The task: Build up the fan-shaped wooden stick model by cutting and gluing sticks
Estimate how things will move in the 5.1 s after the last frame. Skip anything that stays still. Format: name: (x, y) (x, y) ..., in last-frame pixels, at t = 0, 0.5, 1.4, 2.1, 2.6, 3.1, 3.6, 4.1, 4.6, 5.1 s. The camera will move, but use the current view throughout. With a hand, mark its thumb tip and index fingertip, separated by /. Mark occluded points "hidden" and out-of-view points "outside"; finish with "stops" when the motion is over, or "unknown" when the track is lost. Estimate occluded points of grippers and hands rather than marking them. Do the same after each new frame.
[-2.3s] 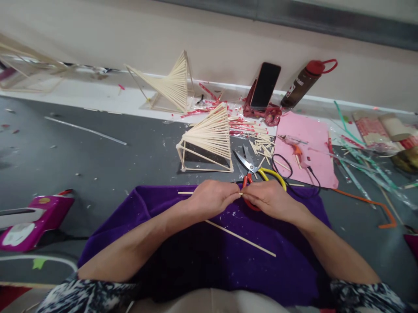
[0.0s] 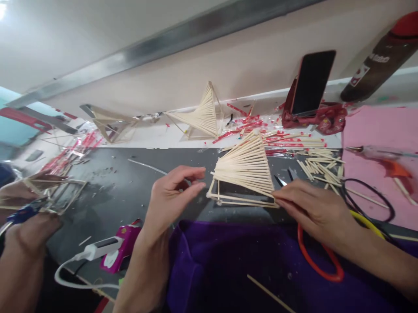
long wooden stick: (243, 200) (242, 191) (240, 189) (242, 186) (242, 189) (240, 189) (242, 188) (242, 186) stops
left hand: (204, 184)/(204, 173) (209, 185)/(209, 175) (210, 185)/(215, 181) stops
right hand: (283, 202)/(273, 199) (278, 204)/(268, 200) (276, 204)/(266, 200) (277, 196)/(277, 199) (279, 203)/(271, 202) (274, 203)/(267, 202) (274, 201)/(266, 201) (274, 196)/(275, 198) stops

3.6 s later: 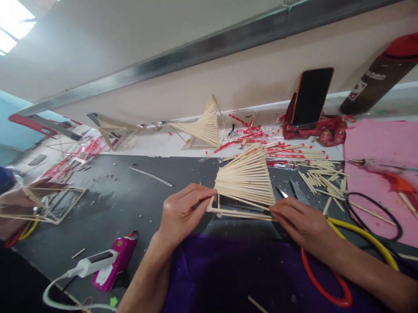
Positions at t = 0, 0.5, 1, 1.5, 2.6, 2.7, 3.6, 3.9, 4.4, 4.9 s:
long wooden stick: (243, 201) (243, 198) (244, 197) (243, 196) (242, 194) (242, 194) (241, 195) (242, 195) (266, 194) (234, 272)
left hand: (209, 200)/(217, 194) (210, 200)/(217, 191) (211, 199)/(216, 192) (211, 199)/(215, 191) (213, 200)/(217, 192) (212, 199)/(216, 191) (209, 199)/(213, 191) (209, 199)/(213, 189) (197, 213)/(204, 207) (273, 300)/(291, 292)
right hand: (277, 215)/(268, 214) (277, 209)/(278, 212) (280, 208)/(281, 209) (277, 206)/(278, 205) (278, 203)/(277, 201) (278, 203)/(277, 201) (277, 207)/(273, 206) (280, 208)/(277, 208) (311, 197)/(313, 199) outside

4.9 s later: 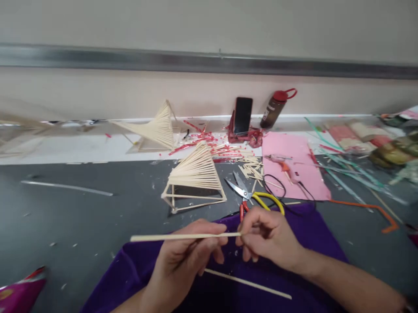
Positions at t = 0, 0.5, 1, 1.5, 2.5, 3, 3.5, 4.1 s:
long wooden stick: (189, 236) (207, 227) (218, 233) (218, 225) (223, 232) (225, 227) stops
pink hot glue gun: (285, 164) (285, 164) (285, 164) (285, 164) (300, 155) (264, 187) (263, 191) (263, 191)
left hand: (217, 240)/(227, 230) (223, 245)/(226, 249) (231, 251)/(232, 255) (233, 241)/(233, 244) (230, 234)/(233, 237) (232, 233)/(234, 238) (234, 234)/(237, 237) (235, 237)/(237, 238)
right hand: (240, 241)/(245, 239) (297, 179)/(293, 177) (297, 177)/(297, 173) (296, 178)/(296, 175) (303, 169)/(302, 166) (266, 211)/(261, 202) (267, 206)/(259, 205) (266, 207)/(262, 208)

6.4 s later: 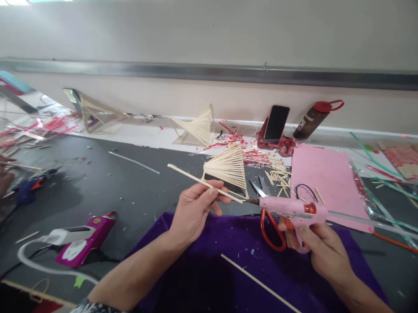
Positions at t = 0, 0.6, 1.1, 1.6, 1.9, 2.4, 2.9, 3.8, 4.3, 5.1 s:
long wooden stick: (206, 183) (209, 184) (211, 184) (211, 183) (207, 181) (201, 177) (196, 176) (197, 176) (195, 175) (184, 171)
pink hot glue gun: (296, 210) (296, 215) (296, 212) (294, 212) (292, 204) (277, 203) (270, 203) (270, 203) (271, 204) (274, 205)
left hand: (220, 191)/(223, 186) (222, 189)/(223, 186) (223, 190)/(225, 186) (223, 189)/(225, 186) (220, 188)/(222, 183) (215, 183)/(218, 179) (212, 183)/(214, 178) (212, 183)/(215, 179) (210, 182)/(213, 176) (201, 177)/(204, 173)
right hand: (298, 227)/(285, 224) (296, 233)/(288, 236) (297, 232)/(293, 243) (295, 231)/(291, 240) (293, 221)/(285, 222) (278, 215)/(272, 207) (270, 213)/(266, 201) (271, 215)/(269, 202) (272, 215)/(269, 202) (276, 218)/(271, 205)

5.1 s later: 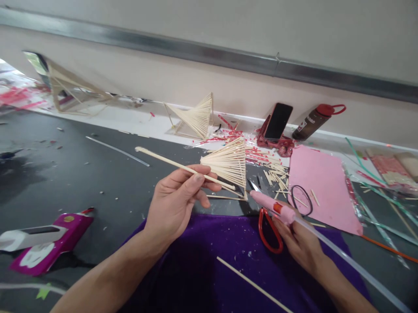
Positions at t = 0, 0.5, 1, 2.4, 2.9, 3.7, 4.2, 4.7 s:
long wooden stick: (186, 169) (146, 146) (156, 147) (162, 150) (167, 148) (182, 159) (185, 160) (189, 169)
pink hot glue gun: (276, 207) (244, 180) (239, 181) (247, 185) (333, 176) (323, 182) (322, 177) (314, 176)
left hand: (205, 177)/(210, 171) (162, 151)/(166, 146) (173, 151)/(175, 147) (176, 153)/(178, 150) (188, 155)/(186, 151) (207, 172)/(203, 164) (212, 171)/(207, 165) (206, 176)/(210, 172)
right hand: (277, 221)/(272, 207) (248, 183)/(249, 197) (242, 183)/(245, 197) (250, 190)/(253, 202) (337, 182)/(341, 190) (339, 199)/(335, 189) (331, 195)/(329, 182) unknown

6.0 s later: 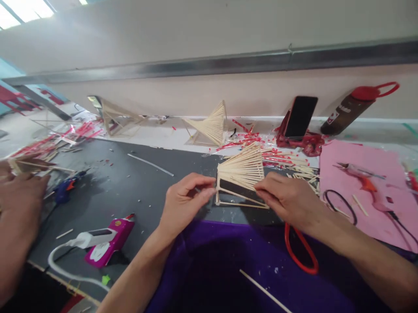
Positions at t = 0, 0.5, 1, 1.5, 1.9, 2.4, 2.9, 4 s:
left hand: (215, 191)/(216, 183) (220, 192)/(214, 181) (220, 193)/(217, 186) (217, 194)/(218, 192) (217, 193)/(217, 189) (218, 194)/(218, 177) (220, 195)/(219, 179) (223, 191)/(217, 176)
right hand: (261, 191)/(258, 194) (249, 189)/(245, 192) (247, 189)/(243, 192) (245, 188)/(244, 192) (245, 190)/(244, 195) (245, 189)/(245, 195) (245, 189)/(242, 194) (272, 204)/(268, 203)

